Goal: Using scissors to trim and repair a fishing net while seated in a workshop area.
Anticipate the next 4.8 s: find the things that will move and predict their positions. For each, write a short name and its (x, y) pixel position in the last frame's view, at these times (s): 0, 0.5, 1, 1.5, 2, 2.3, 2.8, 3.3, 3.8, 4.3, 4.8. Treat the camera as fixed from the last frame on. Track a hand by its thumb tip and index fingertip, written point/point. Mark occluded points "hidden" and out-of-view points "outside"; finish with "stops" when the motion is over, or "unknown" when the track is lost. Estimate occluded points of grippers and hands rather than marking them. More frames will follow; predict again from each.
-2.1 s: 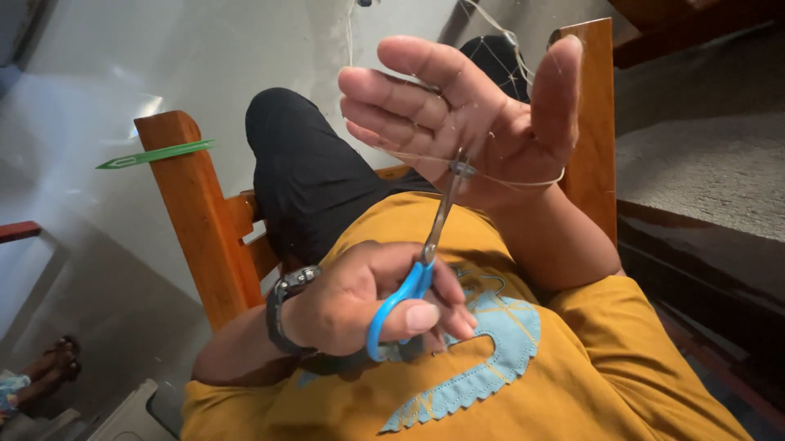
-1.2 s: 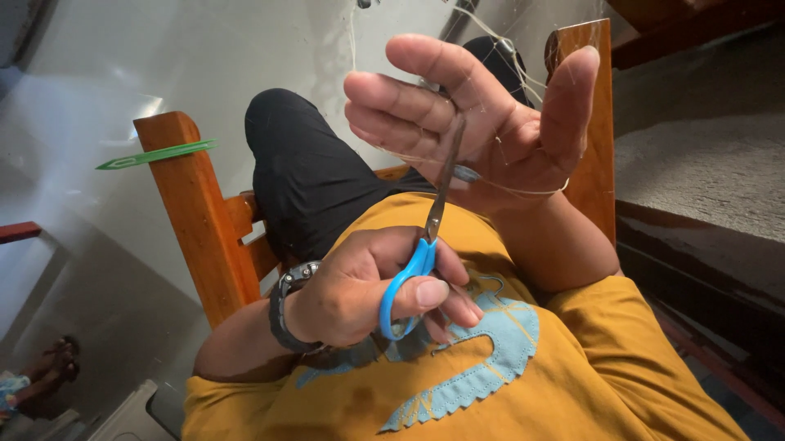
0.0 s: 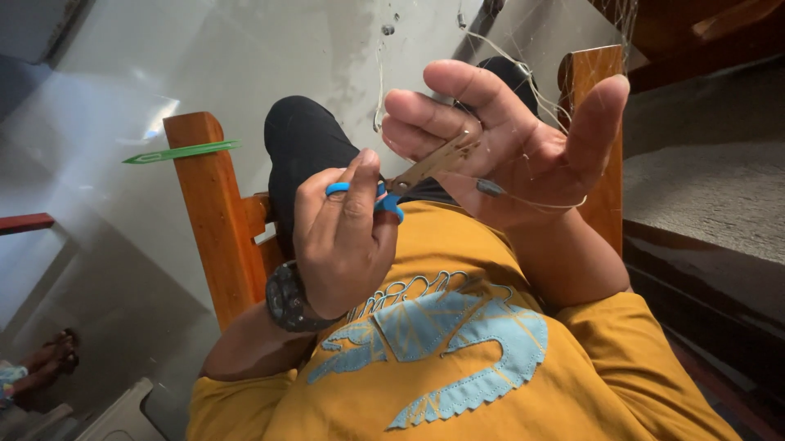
blue-handled scissors: (400, 186) (400, 199) (385, 212) (345, 120) (213, 193) (172, 167) (183, 165) (175, 168) (177, 161) (103, 168) (115, 166)
translucent fishing net with sinkers: (500, 141) (504, 138) (505, 125) (492, 115) (425, 109) (411, 104) (431, 110) (419, 104) (413, 89) (446, 72) (446, 64)
left hand: (371, 193)/(368, 162) (391, 207)/(393, 172) (415, 239)/(410, 215) (373, 149)/(376, 124) (254, 256)/(265, 218) (216, 210)/(216, 174) (221, 201)/(220, 169) (221, 200)/(216, 171) (223, 184)/(215, 157) (140, 183)/(135, 159) (151, 181)/(142, 156)
right hand: (621, 88)/(435, 71) (614, 83)/(431, 73) (616, 75)/(445, 74) (609, 72)/(451, 71) outside outside outside outside outside outside outside

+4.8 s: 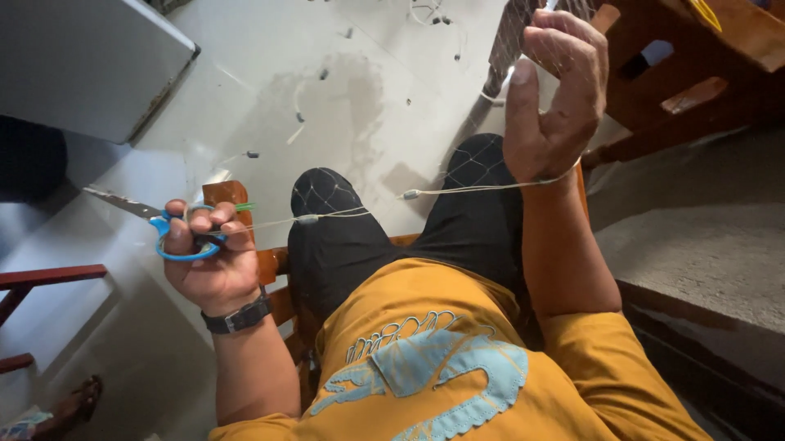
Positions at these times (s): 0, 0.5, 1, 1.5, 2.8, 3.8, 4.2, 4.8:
blue-handled scissors: (156, 216) (164, 220) (171, 214) (210, 217) (137, 271) (178, 241) (331, 21) (415, 55)
translucent fishing net with sinkers: (392, 141) (365, 128) (367, 88) (349, 72) outside outside outside outside
left hand: (180, 227)/(176, 209) (192, 229)/(189, 212) (200, 224)/(193, 205) (257, 231)/(240, 210) (188, 286)/(181, 267) (202, 222)/(189, 227) (376, 43)/outside (446, 46)/outside
right hand: (529, 65)/(531, 34) (522, 57)/(521, 38) (513, 59)/(513, 36) (472, 63)/(442, 67) (582, 119)/(471, 100) outside outside outside

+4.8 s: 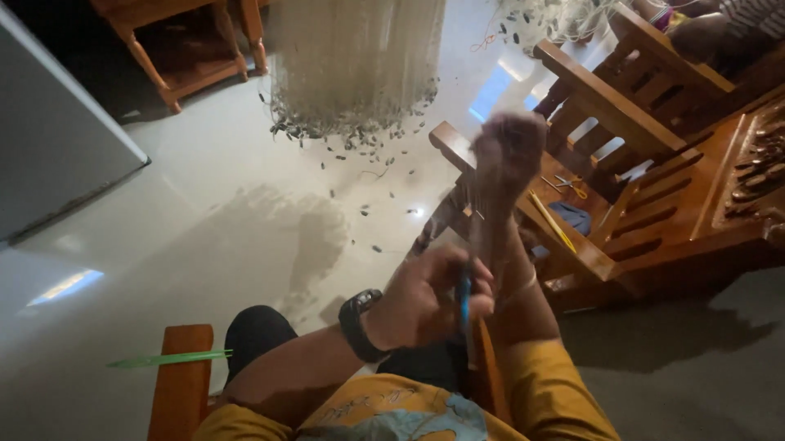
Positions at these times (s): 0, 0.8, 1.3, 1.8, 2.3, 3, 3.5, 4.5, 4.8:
blue-handled scissors: (466, 300) (371, 272) (345, 308) (323, 313) (306, 310) (513, 215) (625, 237) (703, 313) (584, 323)
translucent fishing net with sinkers: (392, 129) (410, 121) (416, 143) (429, 142) (430, 132) (389, 126) (414, 127) (414, 119) (390, 115)
left hand: (491, 305)/(486, 270) (388, 297)/(385, 278) (375, 331)/(368, 310) (362, 339)/(356, 313) (347, 337)/(342, 313) (491, 231)/(501, 196) (618, 278)/(619, 244) (663, 315)/(699, 297) (570, 315)/(573, 305)
right hand: (490, 125)/(503, 118) (588, 83)/(487, 67) (544, 107)/(459, 100) (532, 149)/(485, 109) (584, 124)/(516, 107) (561, 155)/(475, 103) (600, 174)/(540, 105) (630, 33)/(520, 16) (642, 48)/(452, 1)

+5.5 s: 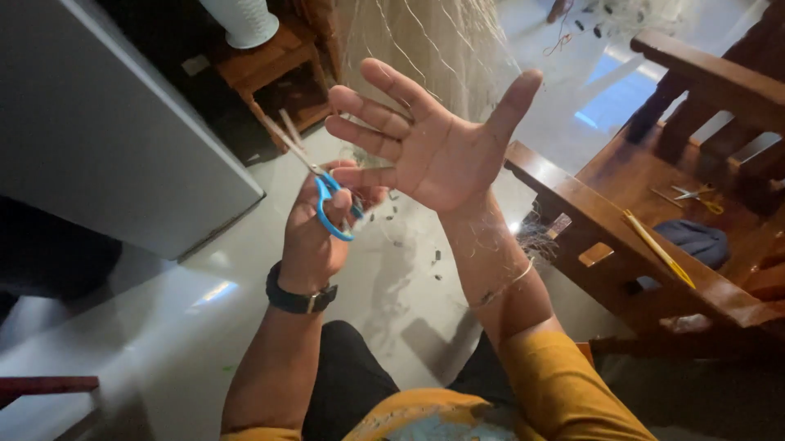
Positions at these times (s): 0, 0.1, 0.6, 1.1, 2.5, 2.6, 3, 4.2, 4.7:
blue-handled scissors: (316, 174) (321, 174) (246, 210) (279, 175) (397, 160) (401, 157) (405, 155) (411, 181) (411, 176)
translucent fishing net with sinkers: (423, 92) (427, 90) (423, 103) (415, 88) (436, 96) (438, 95) (442, 95) (444, 105) (444, 104)
left hand: (344, 191)/(354, 168) (350, 204)/(351, 188) (283, 239)/(285, 212) (311, 197)/(296, 176) (373, 189)/(372, 165) (374, 186)/(376, 175) (374, 182)/(375, 180) (384, 211)/(388, 185) (382, 205)/(389, 188)
right hand: (542, 79)/(367, 69) (537, 78)/(370, 73) (526, 72)/(388, 79) (530, 53)/(378, 66) (527, 72)/(369, 70) (526, 73)/(369, 71) (530, 73)/(369, 71) (554, 68)/(377, 64) (552, 70)/(378, 65)

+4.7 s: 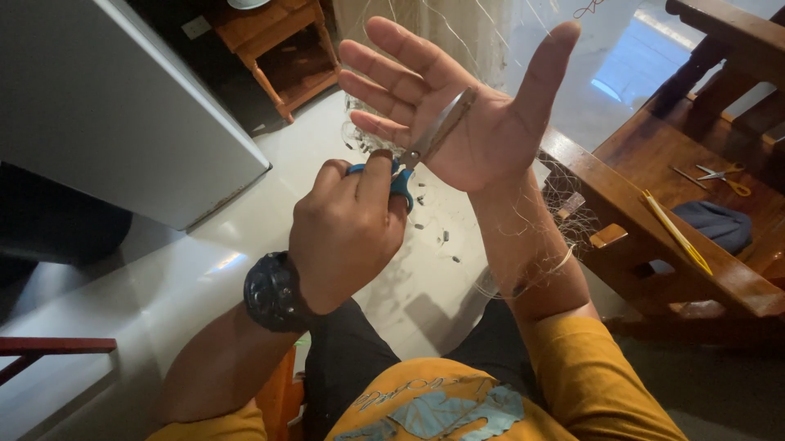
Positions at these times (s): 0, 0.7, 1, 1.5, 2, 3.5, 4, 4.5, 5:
blue-handled scissors: (410, 160) (397, 152) (411, 165) (414, 158) (354, 165) (415, 188) stops
translucent fishing net with sinkers: (448, 80) (457, 79) (457, 80) (455, 80) (428, 88) (433, 103) stops
left hand: (378, 192)/(385, 174) (392, 184)/(377, 192) (380, 202)/(389, 163) (389, 195)/(392, 159) (378, 204)/(371, 178) (382, 222)/(377, 208) (383, 221)/(383, 200) (375, 227)/(373, 218) (373, 227)/(368, 219)
right hand: (576, 40)/(374, 32) (583, 38)/(381, 27) (585, 38)/(382, 25) (588, 31)/(385, 26) (601, 43)/(426, 48) (661, 74)/(520, 90) (663, 77)/(518, 90) (671, 75)/(517, 89) (662, 73)/(509, 94)

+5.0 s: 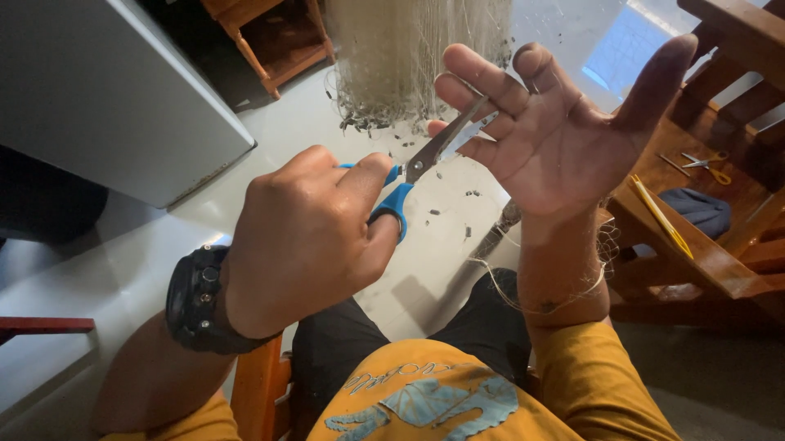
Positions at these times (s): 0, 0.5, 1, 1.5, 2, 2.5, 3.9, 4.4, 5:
blue-handled scissors: (416, 167) (412, 167) (409, 168) (416, 167) (408, 162) (334, 95) (316, 70) (393, 47) (457, 62)
translucent fishing net with sinkers: (435, 74) (430, 73) (429, 74) (434, 73) (432, 73) (428, 71) (384, 72) (411, 80) (489, 55)
left hand: (370, 205)/(365, 196) (366, 206)/(348, 213) (369, 213)/(341, 215) (368, 218)/(346, 215) (365, 208)/(354, 207) (350, 95)/(367, 98) (337, 105)/(315, 73) (319, 60)/(296, 72) (342, 59)/(302, 70)
right hand: (682, 48)/(523, 63) (678, 50)/(519, 65) (681, 51)/(514, 68) (691, 50)/(518, 67) (686, 51)/(519, 71) (666, 48)/(522, 87) (513, 76)/(487, 90) (523, 84)/(503, 99) (519, 88)/(495, 106)

